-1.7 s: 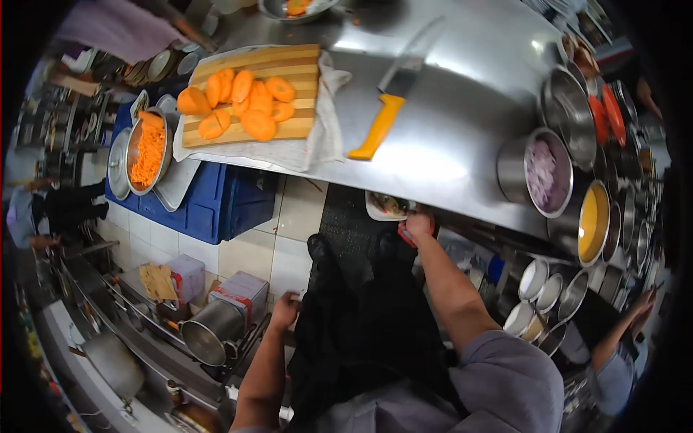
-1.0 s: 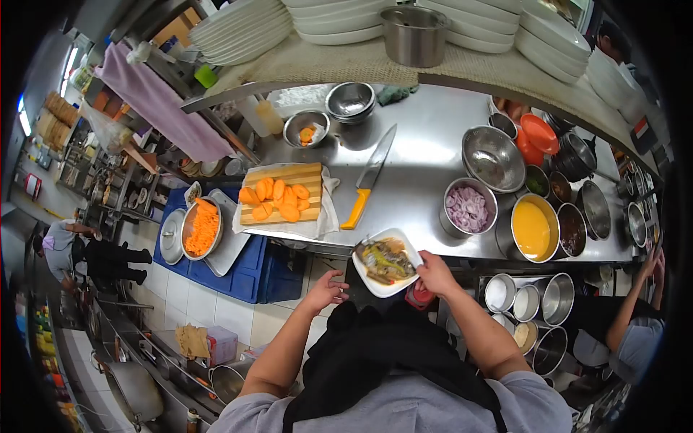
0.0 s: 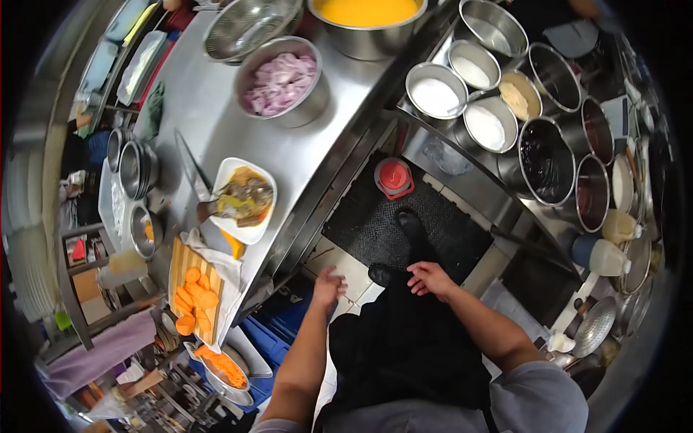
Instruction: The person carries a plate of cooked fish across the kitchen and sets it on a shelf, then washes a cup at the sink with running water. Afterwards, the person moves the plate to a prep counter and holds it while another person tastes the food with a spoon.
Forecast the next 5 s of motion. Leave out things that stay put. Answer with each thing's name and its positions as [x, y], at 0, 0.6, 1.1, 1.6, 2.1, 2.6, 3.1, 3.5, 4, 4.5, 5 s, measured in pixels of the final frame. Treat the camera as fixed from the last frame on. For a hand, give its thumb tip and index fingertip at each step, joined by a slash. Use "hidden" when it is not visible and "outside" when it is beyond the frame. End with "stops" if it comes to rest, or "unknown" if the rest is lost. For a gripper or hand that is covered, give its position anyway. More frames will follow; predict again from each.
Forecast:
brown paper cup: hidden hidden hidden hidden [318, 365] outside outside outside outside outside outside
small metal spoon: hidden hidden hidden [337, 345] outside outside outside outside outside outside outside
left hand: [340, 278]/[336, 266] [306, 145]/[295, 142] [290, 166]/[282, 164] [325, 350]/[323, 350] outside outside outside outside outside outside outside
right hand: [413, 268]/[407, 270] [434, 260]/[427, 256] [433, 228]/[426, 219] [362, 183]/[360, 172] [331, 366]/[322, 360] outside outside outside outside outside outside

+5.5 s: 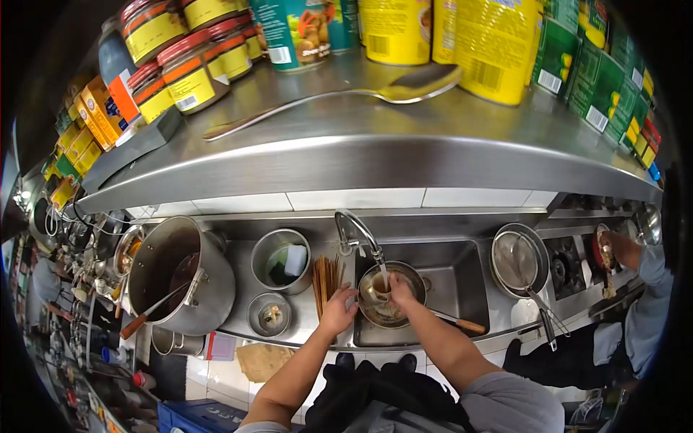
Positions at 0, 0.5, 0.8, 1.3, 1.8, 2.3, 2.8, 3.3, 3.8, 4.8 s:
brown paper cup: [383, 284] [384, 278] [377, 276] [428, 255] [396, 290] [379, 283] [374, 300] [369, 320] [361, 344] [184, 431]
small metal spoon: [366, 332] [364, 303] [361, 283] hidden hidden hidden hidden hidden hidden [181, 414]
left hand: [356, 305]/[356, 291] [352, 310]/[354, 302] [363, 291]/[361, 274] [397, 281]/[401, 273] [387, 271]/[388, 279] [363, 263]/[364, 263] [373, 243]/[375, 248] [388, 276]/[386, 263] [368, 358]/[335, 328] [188, 428]/[171, 420]
right hand: [394, 271]/[393, 270] [391, 271]/[392, 273] [377, 276]/[380, 268] [431, 247]/[432, 234] [399, 281]/[399, 280] [379, 275]/[380, 275] [406, 299]/[407, 287] [424, 309]/[423, 298] [345, 334]/[344, 337] [175, 408]/[180, 412]

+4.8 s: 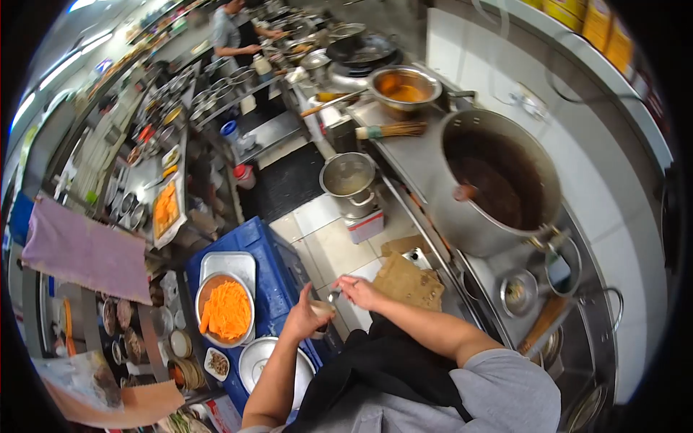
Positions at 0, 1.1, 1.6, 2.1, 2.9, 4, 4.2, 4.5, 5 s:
brown paper cup: [321, 315] [222, 184] [204, 176] [145, 173] [151, 168] stops
small metal spoon: [335, 293] [251, 79] [276, 130] [269, 122] [168, 146] [170, 151] [175, 154] [166, 152] [170, 150]
left hand: [333, 317]/[307, 286] [215, 165]/[219, 177] [199, 161]/[198, 177] [148, 167]/[139, 177] [159, 168]/[157, 175] [177, 157]/[177, 161] stops
right hand: [339, 283]/[334, 288] [253, 75]/[252, 78] [280, 127]/[279, 128] [271, 119]/[273, 120] [171, 140]/[172, 142] [171, 147]/[173, 147] [174, 150]/[177, 151] [169, 146]/[169, 149] [174, 143]/[173, 146]

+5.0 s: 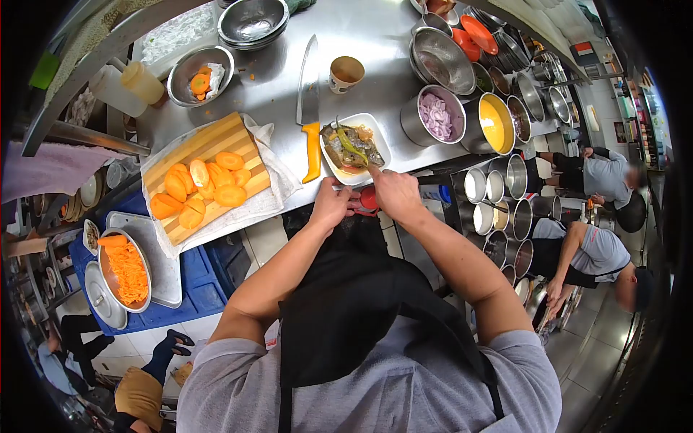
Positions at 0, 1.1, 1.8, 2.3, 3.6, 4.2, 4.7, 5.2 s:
small metal spoon: [366, 162] [373, 168] [365, 165] [356, 168] [361, 171] [358, 167] [352, 173] [359, 159]
left hand: [349, 186]/[345, 184] [319, 158]/[306, 147] [326, 150]/[322, 140] [329, 150]/[326, 146] [346, 180]/[327, 152] [346, 179]/[328, 151] [338, 177]/[326, 152] [338, 179]/[325, 153]
right hand: [380, 183]/[378, 174] [380, 172]/[381, 173] [377, 176]/[375, 174] [371, 185]/[371, 184] [368, 177]/[367, 179] [376, 182]/[367, 175] [367, 186]/[364, 178] [374, 174]/[368, 164]

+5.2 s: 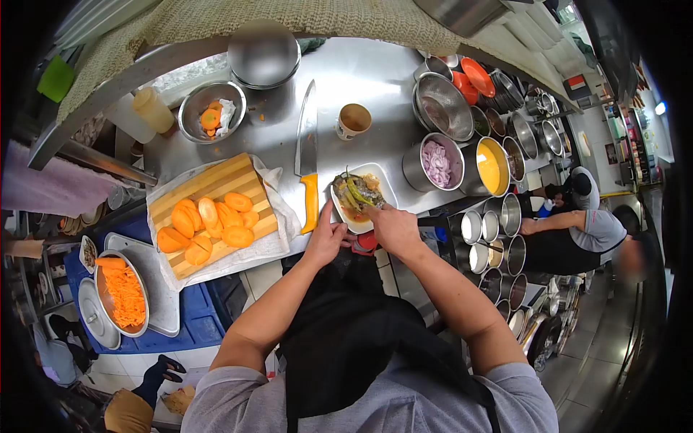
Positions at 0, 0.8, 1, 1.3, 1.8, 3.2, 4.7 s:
small metal spoon: [365, 208] [360, 216] [366, 217] [365, 222] [367, 208] [377, 212] [364, 213]
right hand: [379, 223]/[373, 213] [379, 223]/[373, 220] [382, 226]/[378, 222] [382, 224]/[384, 222] [381, 226]/[379, 215] [391, 230]/[389, 220] [377, 231]/[377, 224]

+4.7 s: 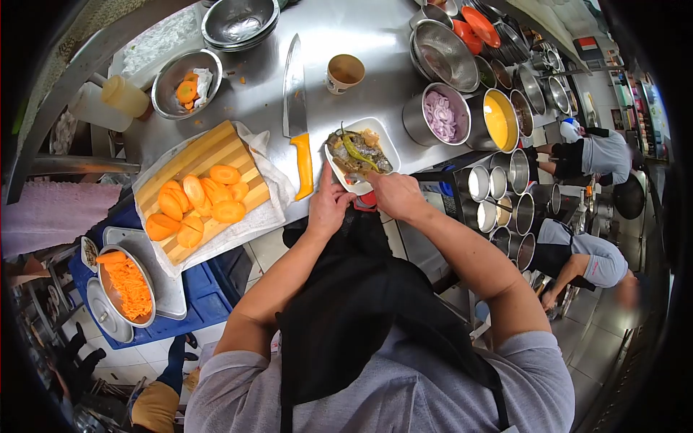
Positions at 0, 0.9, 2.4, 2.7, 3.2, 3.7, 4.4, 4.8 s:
right hand: [379, 193]/[378, 184] [385, 185]/[381, 180] [386, 184]/[387, 181] [384, 183]/[385, 179] [383, 181]/[385, 180] [383, 181]/[385, 179] [389, 182]/[391, 178] [390, 185]/[391, 181]

